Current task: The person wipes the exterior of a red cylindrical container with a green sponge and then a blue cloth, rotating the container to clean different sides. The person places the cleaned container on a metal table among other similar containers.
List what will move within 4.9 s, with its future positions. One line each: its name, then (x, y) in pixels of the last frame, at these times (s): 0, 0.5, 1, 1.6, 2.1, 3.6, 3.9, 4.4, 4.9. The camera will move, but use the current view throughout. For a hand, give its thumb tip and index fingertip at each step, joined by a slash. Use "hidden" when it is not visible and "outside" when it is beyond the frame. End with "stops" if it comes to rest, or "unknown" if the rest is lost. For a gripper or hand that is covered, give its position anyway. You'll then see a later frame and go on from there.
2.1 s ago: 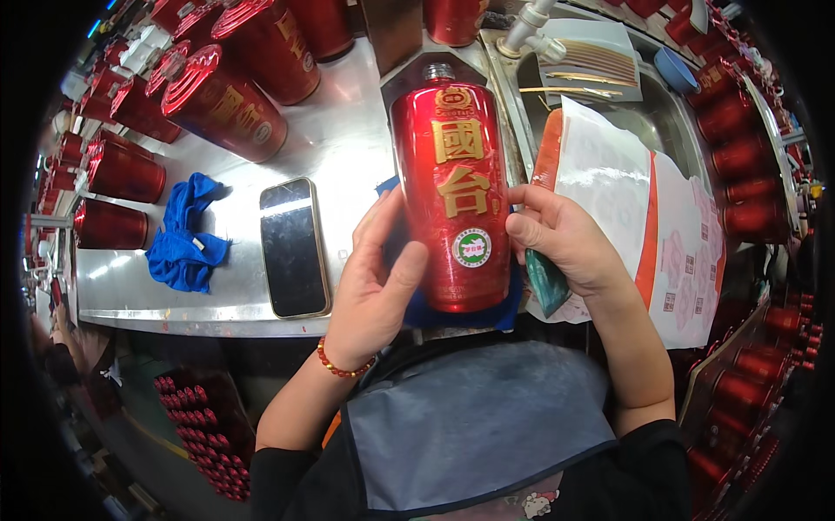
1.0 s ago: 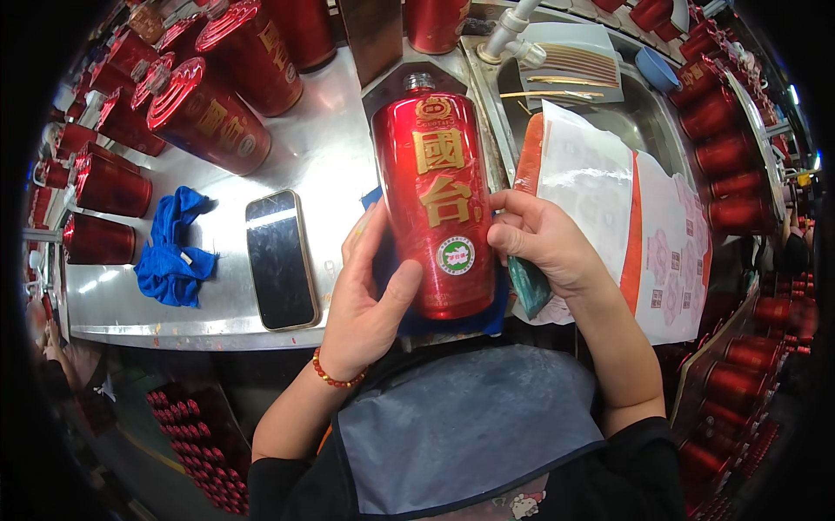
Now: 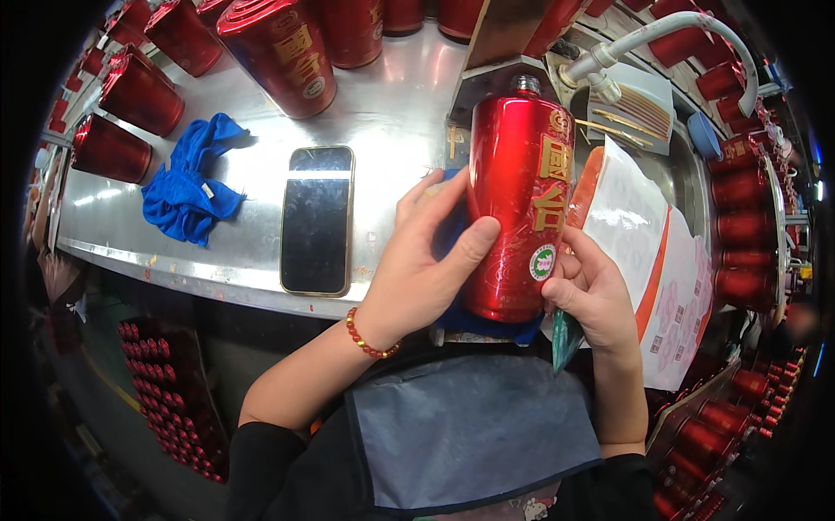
red bottle with gold lettering: (518, 203) (518, 204) (521, 202) (522, 215) (522, 226) (524, 203) stops
flat green scraper sponge: (565, 336) (564, 336) (580, 323) (524, 151) (479, 185) (627, 216) (633, 228) (629, 241) (624, 246)
left hand: (494, 230)/(463, 170) (493, 227)/(465, 171) (484, 230)/(462, 175) (508, 278)/(475, 198) (507, 277)/(475, 249) (483, 259)/(476, 254) (494, 256)/(482, 239) (490, 246)/(481, 240) (497, 251)/(480, 241)
right hand: (536, 281)/(540, 222) (537, 280)/(538, 221) (563, 272)/(554, 220) (507, 171)/(489, 131) (470, 194)/(442, 168) (623, 221)/(611, 174) (630, 231)/(623, 190) (628, 240)/(621, 204) (623, 246)/(618, 209)

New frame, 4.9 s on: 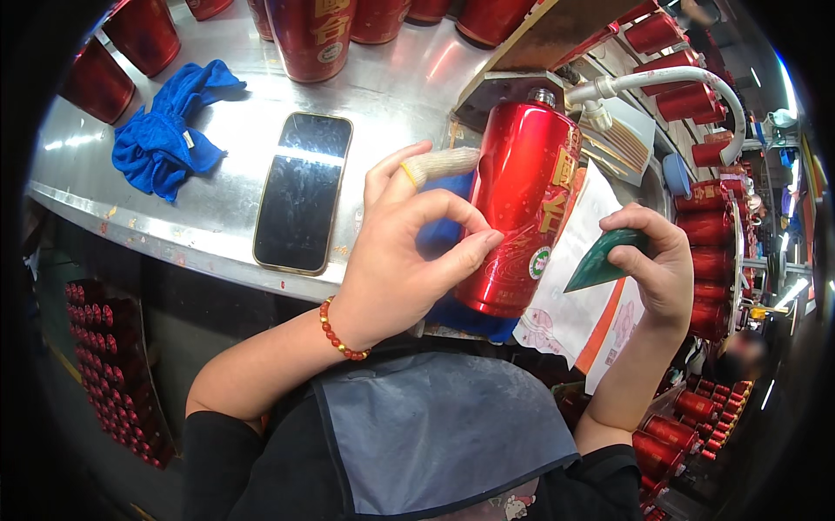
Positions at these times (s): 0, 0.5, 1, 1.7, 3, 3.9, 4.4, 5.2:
red bottle with gold lettering: (522, 204) (521, 206) (522, 205) (520, 206) (522, 205) (509, 203) (501, 200) (508, 204)
flat green scraper sponge: (604, 259) (597, 261) (598, 267) (599, 263) (500, 325) (553, 306) (538, 281) (484, 330)
left hand: (488, 248)/(472, 236) (484, 245)/(470, 236) (487, 235)/(468, 175) (490, 245)/(467, 172) (481, 295)/(477, 171) (471, 295)/(466, 173) (459, 300)/(473, 177) (480, 303)/(478, 164)
right hand: (604, 259)/(602, 225) (598, 261)/(597, 230) (598, 267)/(596, 236) (613, 254)/(604, 214) (521, 349)/(509, 327) (573, 316)/(567, 297) (551, 309)/(553, 293) (509, 350)/(496, 333)

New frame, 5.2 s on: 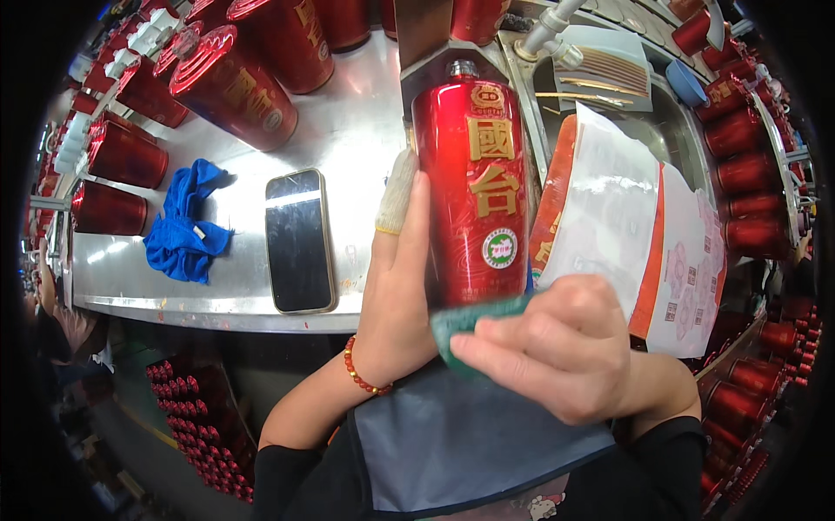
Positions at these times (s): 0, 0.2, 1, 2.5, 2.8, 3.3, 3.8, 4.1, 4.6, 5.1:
red bottle with gold lettering: (474, 190) (471, 190) (476, 190) (477, 196) (477, 197) (466, 197) (454, 196) (457, 195) (458, 192) (470, 193)
flat green scraper sponge: (472, 330) (548, 223) (549, 102) (492, 129) (505, 89) (560, 94) (563, 148) (544, 178) (539, 177) (565, 197)
left hand: (488, 296)/(417, 166) (489, 302)/(411, 168) (498, 308)/(420, 170) (499, 305)/(423, 171) (498, 304)/(422, 165) (486, 316)/(411, 185) (481, 320)/(395, 184) (484, 319)/(400, 179) (486, 320)/(402, 171) (491, 309)/(413, 169)
right hand: (513, 342)/(476, 333) (541, 240)/(547, 201) (544, 115)/(540, 81) (494, 142)/(483, 105) (507, 104)/(495, 66) (548, 107)/(549, 84) (559, 151)/(565, 138) (542, 199)/(545, 161) (544, 184)/(546, 157) (559, 207)/(575, 176)

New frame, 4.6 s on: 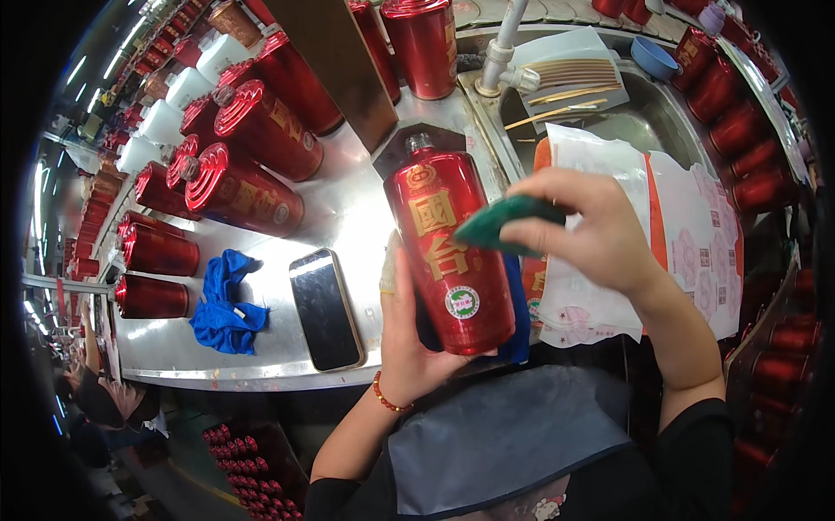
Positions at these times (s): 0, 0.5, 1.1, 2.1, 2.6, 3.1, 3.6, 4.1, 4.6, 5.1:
red bottle with gold lettering: (447, 249) (430, 255) (416, 260) (412, 268) (416, 262) (415, 264) (430, 259) (432, 262) (432, 268) (422, 269)
flat green scraper sponge: (506, 223) (529, 237) (496, 275) (503, 321) (497, 354) (478, 363) (571, 249) (528, 291) (510, 381) (488, 380)
left hand: (498, 354)/(394, 243) (500, 343)/(399, 242) (505, 335)/(403, 238) (502, 330)/(412, 236) (493, 310)/(407, 237) (489, 312)/(408, 240) (494, 334)/(420, 236) (498, 332)/(426, 234) (501, 326)/(417, 234) (503, 323)/(412, 230)
right hand: (511, 229)/(509, 203) (526, 248)/(533, 217) (528, 287)/(496, 268) (540, 337)/(500, 321) (538, 358)/(487, 358) (525, 352)/(479, 351) (563, 242)/(569, 227) (533, 289)/(535, 263) (539, 384)/(505, 380) (511, 373)/(485, 360)

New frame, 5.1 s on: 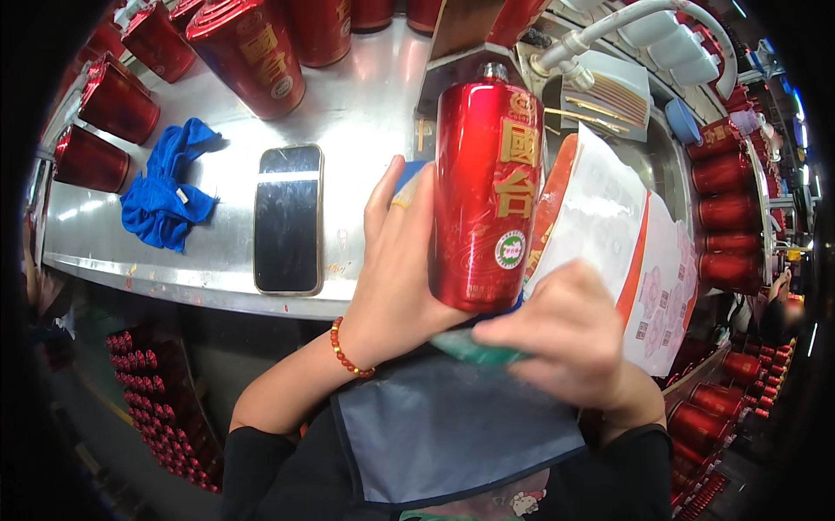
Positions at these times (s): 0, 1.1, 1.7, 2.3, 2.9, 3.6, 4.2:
red bottle with gold lettering: (487, 193) (500, 165) (532, 163) (532, 163) (532, 163) (492, 186) (481, 189)
flat green scraper sponge: (480, 346) (537, 126) (526, 132) (613, 288) (600, 298) (532, 189) (537, 213)
crumpled blue cloth: (167, 190) (167, 190) (176, 173) (453, 135) (441, 245) (169, 206) (169, 206)
left hand: (493, 290)/(446, 156) (484, 306)/(437, 166) (193, 204)/(179, 174) (510, 264)/(544, 217) (395, 296)/(402, 283) (473, 341)/(428, 170) (485, 316)/(429, 157)
right hand: (501, 344)/(490, 323) (542, 134)/(536, 102) (527, 151)/(524, 122) (596, 293)/(613, 279) (584, 314)/(604, 288) (547, 204)/(538, 175) (540, 229)/(553, 197)

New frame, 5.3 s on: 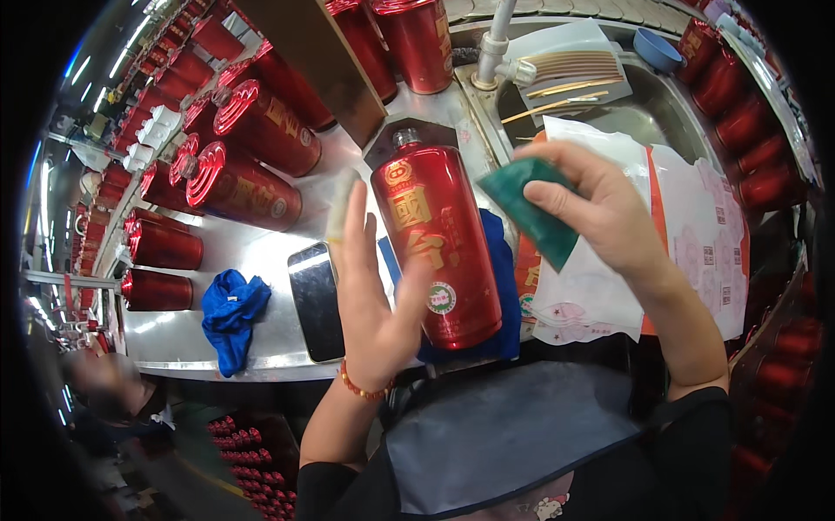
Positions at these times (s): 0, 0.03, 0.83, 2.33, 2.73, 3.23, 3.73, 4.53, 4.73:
flat green scraper sponge: (532, 210) (529, 224) (506, 259) (505, 277) (505, 277) (505, 282) (505, 276) (502, 241) (504, 239)
left hand: (444, 276)/(358, 186) (420, 243)/(353, 177) (402, 228)/(359, 181) (429, 221)/(369, 173) (424, 218)/(367, 171) (421, 219)/(372, 173) (421, 213)/(370, 173) (460, 236)/(377, 166) (425, 219)/(370, 166)
right hand: (532, 177)/(519, 171) (524, 182)/(507, 184) (454, 201)/(490, 210) (451, 226)/(493, 221) (451, 227)/(493, 222) (449, 234)/(496, 224) (446, 221)/(493, 223) (493, 200)/(483, 209) (501, 200)/(491, 204)

